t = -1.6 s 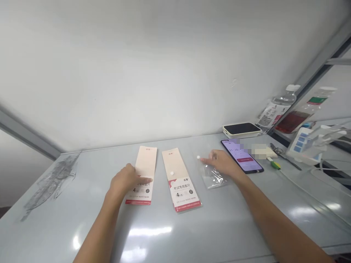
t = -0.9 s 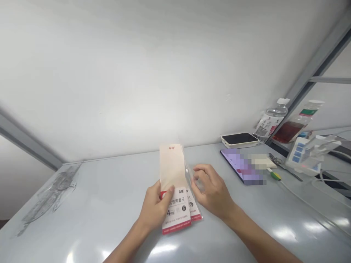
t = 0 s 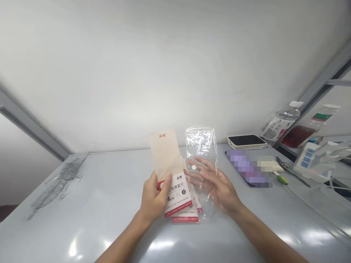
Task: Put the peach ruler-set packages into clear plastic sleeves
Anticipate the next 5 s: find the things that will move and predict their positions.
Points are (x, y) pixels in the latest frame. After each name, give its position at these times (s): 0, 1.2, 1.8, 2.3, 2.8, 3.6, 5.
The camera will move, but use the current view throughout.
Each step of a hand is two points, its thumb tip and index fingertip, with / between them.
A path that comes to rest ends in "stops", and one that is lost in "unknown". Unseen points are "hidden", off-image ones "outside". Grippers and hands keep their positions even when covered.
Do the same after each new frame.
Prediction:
peach ruler-set card: (171, 174) (178, 183) (171, 173) (174, 175) (186, 182) (189, 184) (188, 189)
clear plastic sleeve: (202, 172) (200, 175) (196, 177) (193, 176) (193, 183) (190, 183) (188, 187)
left hand: (172, 177)/(171, 177) (177, 180)/(178, 183) (170, 171)/(168, 173) (172, 174)/(171, 176) (177, 176)/(167, 159) (178, 185)/(176, 197) (182, 182)/(183, 190)
right hand: (203, 170)/(196, 158) (207, 165)/(199, 153) (203, 166)/(188, 166) (197, 170)/(184, 169) (197, 172)/(186, 177) (187, 184)/(183, 192) (189, 183)/(183, 197)

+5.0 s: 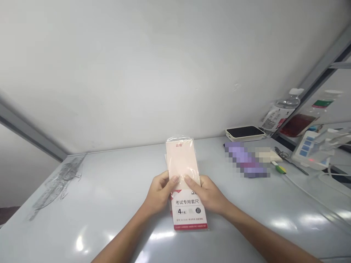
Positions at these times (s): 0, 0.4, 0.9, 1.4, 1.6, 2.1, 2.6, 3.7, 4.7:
peach ruler-set card: (185, 183) (185, 184) (178, 182) (177, 179) (177, 180) (183, 184) (186, 182) (183, 189) (185, 173)
clear plastic sleeve: (186, 182) (185, 184) (178, 182) (178, 180) (177, 181) (183, 184) (186, 182) (183, 187) (187, 174)
left hand: (179, 177)/(181, 185) (180, 177)/(182, 183) (164, 167)/(157, 180) (170, 180)/(168, 184) (169, 181)/(164, 182) (174, 180)/(174, 184) (174, 183)/(177, 181) (176, 185)/(176, 190) (173, 171)/(176, 178)
right hand: (187, 178)/(180, 192) (184, 178)/(181, 191) (193, 168)/(199, 175) (188, 176)/(195, 183) (185, 178)/(191, 183) (182, 183)/(180, 182) (187, 180)/(189, 190) (182, 184)/(186, 200) (191, 166)/(187, 176)

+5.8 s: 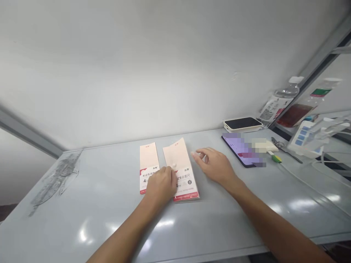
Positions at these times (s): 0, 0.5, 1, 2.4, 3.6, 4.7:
peach ruler-set card: (182, 169) (187, 173) (188, 177) (152, 169) stops
peach ruler-set card: (174, 167) (174, 167) (174, 167) (174, 167) (186, 174) (185, 180)
clear plastic sleeve: (183, 170) (187, 173) (187, 176) (213, 158) (217, 159) (217, 159)
clear plastic sleeve: (174, 167) (174, 167) (174, 167) (174, 167) (186, 174) (185, 179)
left hand: (172, 173)/(171, 180) (177, 174)/(180, 169) (177, 177)/(179, 179) (142, 162)/(140, 167) (177, 182)/(179, 162) (175, 176)/(177, 181)
right hand: (196, 155)/(196, 155) (189, 176)/(184, 178) unknown

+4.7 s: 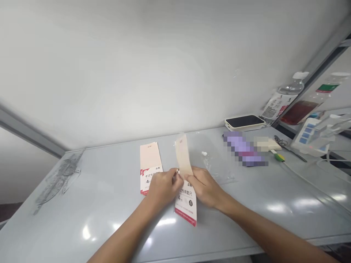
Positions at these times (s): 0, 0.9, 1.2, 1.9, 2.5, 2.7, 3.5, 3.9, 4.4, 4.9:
peach ruler-set card: (185, 180) (153, 168) (152, 168) (152, 163) (171, 165) (168, 161) (162, 158) (167, 161) (163, 159) (172, 166)
clear plastic sleeve: (185, 178) (207, 158) (213, 159) (212, 159) (200, 160) (196, 160) (195, 164) (192, 161) (192, 164) (197, 162)
left hand: (175, 176)/(178, 181) (147, 160)/(145, 167) (150, 156)/(144, 164) (156, 161)/(148, 164) (170, 164)/(169, 171) (166, 161)/(166, 165) (162, 158)/(162, 159) (164, 160)/(166, 162) (162, 160)/(164, 160) (170, 164)/(171, 167)
right hand: (186, 173)/(189, 186) (209, 149)/(213, 156) (213, 145)/(219, 144) (205, 150)/(216, 153) (193, 165)/(200, 168) (193, 163)/(200, 165) (197, 154)/(183, 147) (198, 152)/(186, 143) (197, 152)/(184, 143) (199, 150)/(187, 141)

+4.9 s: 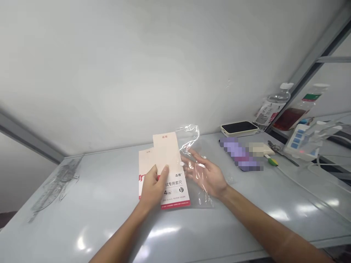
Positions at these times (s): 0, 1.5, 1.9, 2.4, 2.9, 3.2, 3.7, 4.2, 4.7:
peach ruler-set card: (171, 171) (172, 178) (173, 178) (174, 174) (180, 178) (182, 183) (180, 188) (179, 183) (182, 179)
clear plastic sleeve: (194, 167) (197, 177) (199, 179) (194, 172) (195, 178) (194, 180) (191, 182) (186, 180) (183, 177)
left hand: (168, 169)/(170, 172) (170, 172)/(171, 180) (172, 173)/(172, 182) (168, 170)/(168, 179) (172, 170)/(169, 183) (177, 175)/(173, 186) (168, 168)/(165, 183) (166, 166)/(163, 176) (174, 175)/(171, 185)
right hand: (196, 156)/(185, 146) (201, 151)/(195, 140) (203, 150)/(195, 140) (188, 161)/(179, 166) (189, 160)/(183, 166) (192, 159)/(187, 168) (187, 167)/(188, 178) (181, 175)/(175, 174) (179, 175)/(177, 178)

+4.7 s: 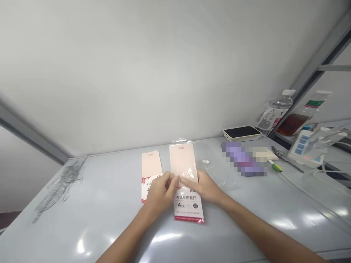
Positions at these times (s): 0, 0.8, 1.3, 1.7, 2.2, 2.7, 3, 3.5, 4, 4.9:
peach ruler-set card: (152, 175) (152, 175) (152, 175) (152, 175) (150, 177) (157, 164) (167, 166) (180, 177) (174, 172) (174, 174)
clear plastic sleeve: (219, 168) (219, 168) (219, 168) (219, 168) (217, 169) (220, 166) (219, 168) (210, 171) (202, 175) (204, 177)
left hand: (177, 178)/(174, 188) (180, 177)/(182, 187) (179, 175)/(181, 185) (161, 173)/(146, 175) (156, 176)/(142, 176) (154, 162)/(149, 159) (164, 165)/(161, 166) (178, 175)/(177, 183) (173, 172)/(174, 175) (173, 172)/(174, 177)
right hand: (183, 179)/(180, 181) (185, 175)/(179, 182) (185, 174)/(182, 179) (202, 163)/(206, 162) (205, 169)/(221, 162) (211, 161)/(220, 155) (215, 153)/(217, 157) (202, 162)/(207, 170) (204, 154)/(193, 152) (205, 153)/(196, 145)

